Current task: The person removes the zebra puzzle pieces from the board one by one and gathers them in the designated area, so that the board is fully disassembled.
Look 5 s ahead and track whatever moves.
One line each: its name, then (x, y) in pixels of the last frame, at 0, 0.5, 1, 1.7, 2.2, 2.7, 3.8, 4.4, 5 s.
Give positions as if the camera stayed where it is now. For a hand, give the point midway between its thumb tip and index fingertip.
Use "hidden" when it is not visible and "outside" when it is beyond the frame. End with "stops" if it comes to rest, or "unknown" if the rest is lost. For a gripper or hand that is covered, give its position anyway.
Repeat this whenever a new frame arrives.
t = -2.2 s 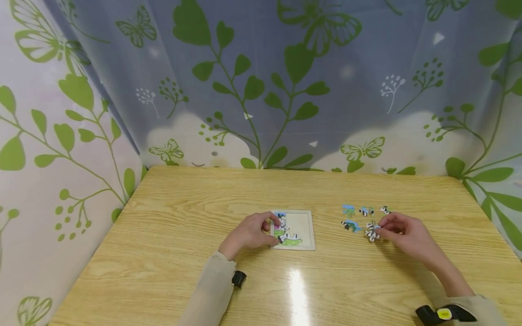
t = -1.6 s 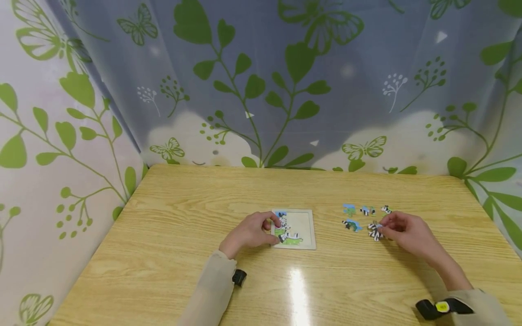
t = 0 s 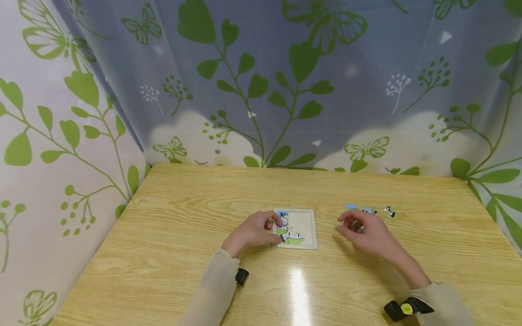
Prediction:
puzzle piece with zebra legs on grass: (295, 239) (295, 239) (295, 239) (295, 239) (295, 239) (294, 239) (301, 234) (345, 228) (386, 231)
right hand: (334, 223) (310, 227) (298, 232) (296, 235) (297, 235) (297, 235) (305, 229) (347, 223) (385, 224)

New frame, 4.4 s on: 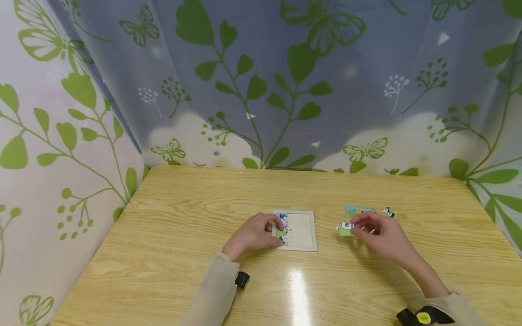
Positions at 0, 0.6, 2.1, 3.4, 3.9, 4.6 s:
puzzle piece with zebra legs on grass: (345, 229) (386, 232) hidden (394, 234) stops
left hand: (281, 234) (282, 233) (280, 214) stops
right hand: (347, 224) (384, 225) (366, 212) (292, 215) (288, 218) (287, 218)

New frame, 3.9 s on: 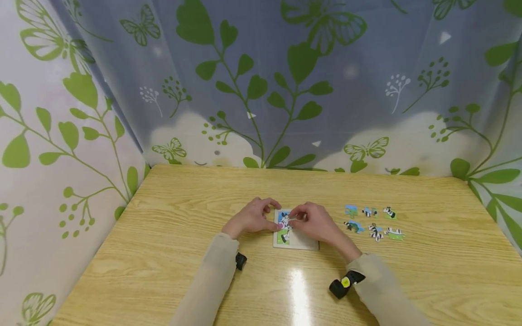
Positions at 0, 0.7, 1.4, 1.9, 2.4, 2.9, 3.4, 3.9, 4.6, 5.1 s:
blue corner puzzle piece with zebra head: (284, 217) (283, 217) (283, 217) (283, 216) (285, 215) (306, 212) (328, 217) (350, 231) (355, 243) (354, 243)
right hand: (289, 218) (288, 218) (288, 217) (287, 216) (289, 215) (309, 212) (330, 217) (350, 230) (356, 242) (353, 236)

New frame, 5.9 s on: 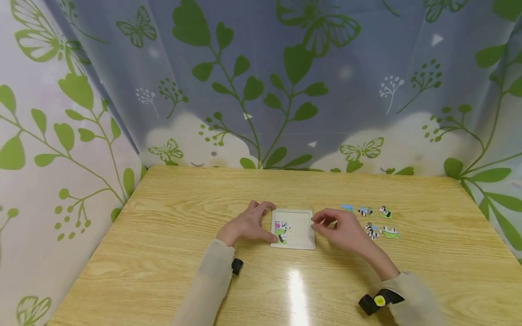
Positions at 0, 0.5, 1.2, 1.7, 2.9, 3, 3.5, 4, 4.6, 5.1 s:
puzzle piece with pink zebra muzzle: (281, 226) (281, 226) (281, 226) (282, 226) (292, 219) (297, 219) (324, 223) (353, 230) (373, 245) (374, 247)
right hand: (310, 221) (291, 220) (284, 224) (284, 224) (295, 216) (300, 216) (326, 219) (354, 227) (371, 239) (372, 241)

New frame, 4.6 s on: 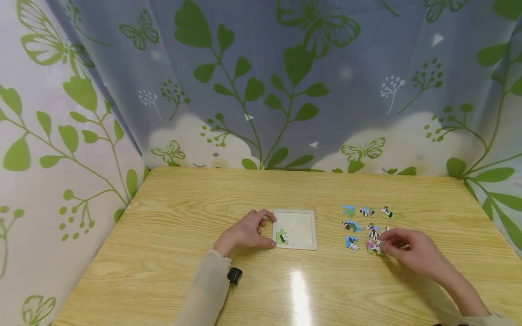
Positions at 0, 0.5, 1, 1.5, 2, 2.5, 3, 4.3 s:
right hand: (372, 240) (374, 242) (370, 236) (345, 228) (317, 227) (296, 230) (286, 233) (289, 230)

